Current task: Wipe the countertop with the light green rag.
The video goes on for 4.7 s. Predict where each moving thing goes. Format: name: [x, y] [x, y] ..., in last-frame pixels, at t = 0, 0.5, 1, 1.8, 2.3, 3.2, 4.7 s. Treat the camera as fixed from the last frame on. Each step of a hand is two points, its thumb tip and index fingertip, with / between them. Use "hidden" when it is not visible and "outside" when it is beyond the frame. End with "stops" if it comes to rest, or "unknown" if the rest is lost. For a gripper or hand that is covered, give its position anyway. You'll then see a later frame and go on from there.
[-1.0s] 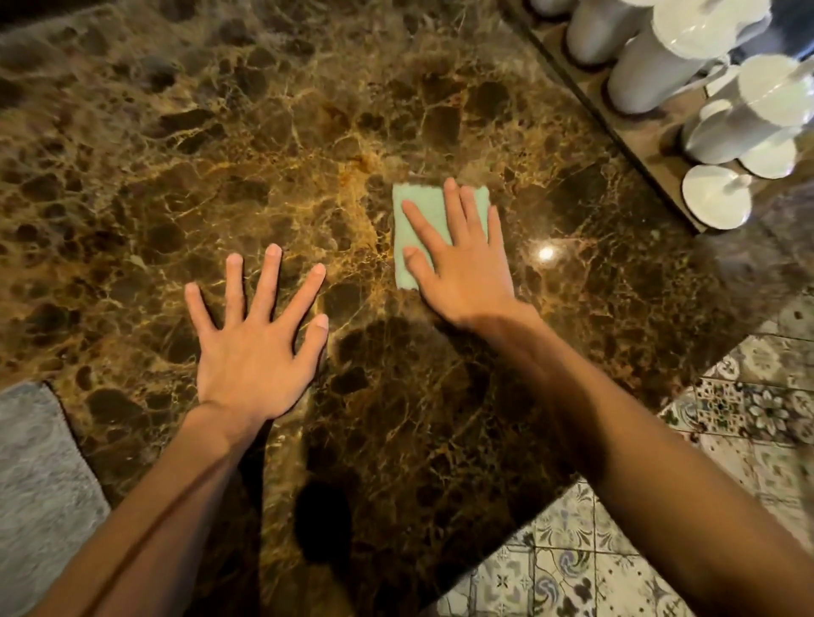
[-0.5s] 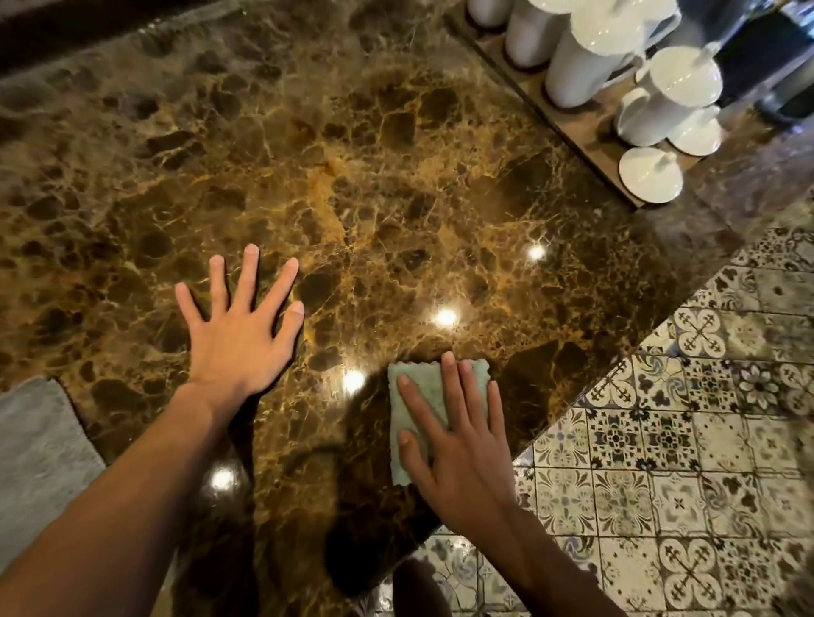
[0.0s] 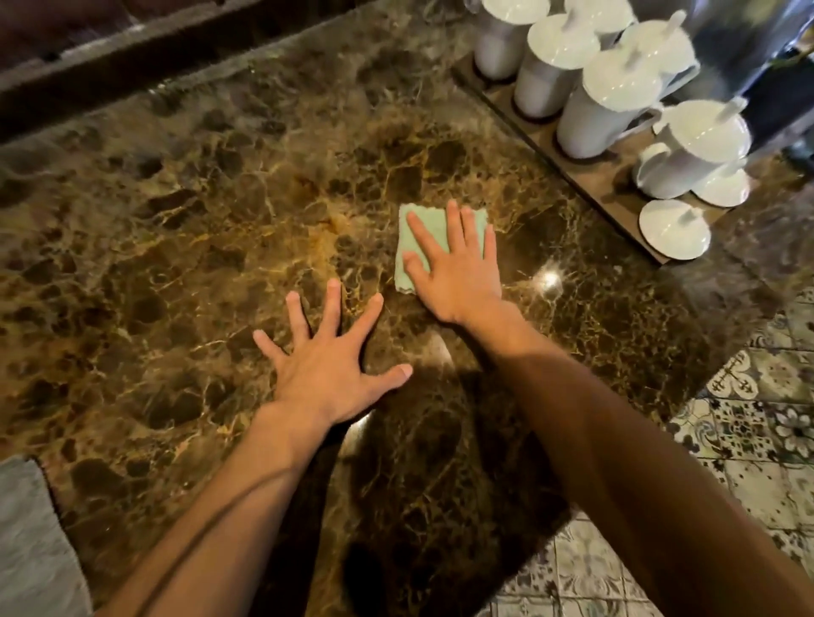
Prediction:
light green rag: [441, 247] [445, 192] [497, 452] [485, 216] [489, 224] [527, 217] [633, 312]
left hand: [413, 363]/[379, 293] [418, 364]/[381, 287] [425, 357]/[381, 291] [412, 340]/[379, 288] stops
right hand: [412, 253]/[417, 213] [416, 197]/[423, 165] [467, 462]/[470, 405] [458, 220]/[461, 185] [461, 232]/[463, 196] [500, 220]/[505, 185] [609, 322]/[606, 279]

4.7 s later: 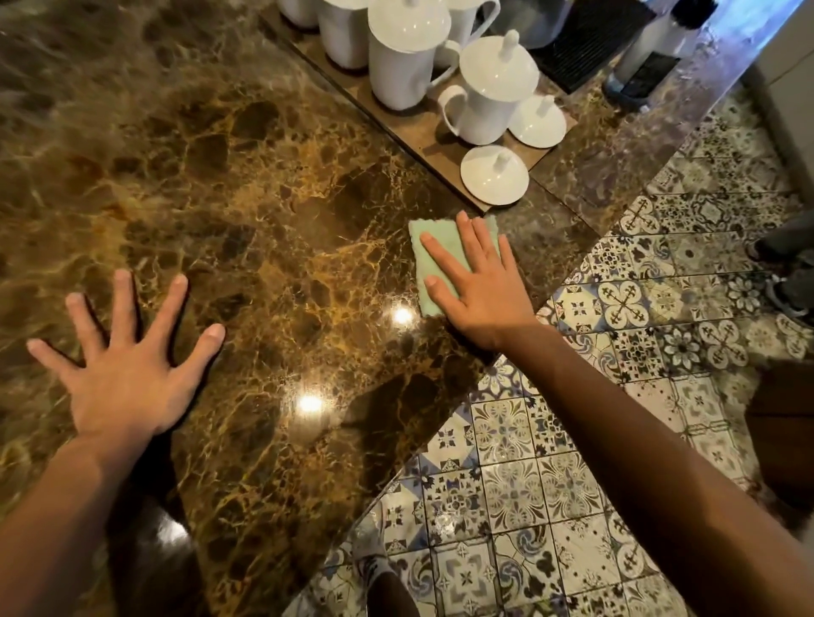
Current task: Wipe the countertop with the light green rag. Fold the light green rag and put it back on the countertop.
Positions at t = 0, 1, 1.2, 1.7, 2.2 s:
light green rag: [455, 263] [367, 458] [265, 586] outside outside
left hand: [218, 330]/[180, 279] [164, 579]/[165, 499] outside outside outside
right hand: [433, 277]/[429, 233] [337, 469]/[367, 412] [224, 604]/[255, 534] outside outside

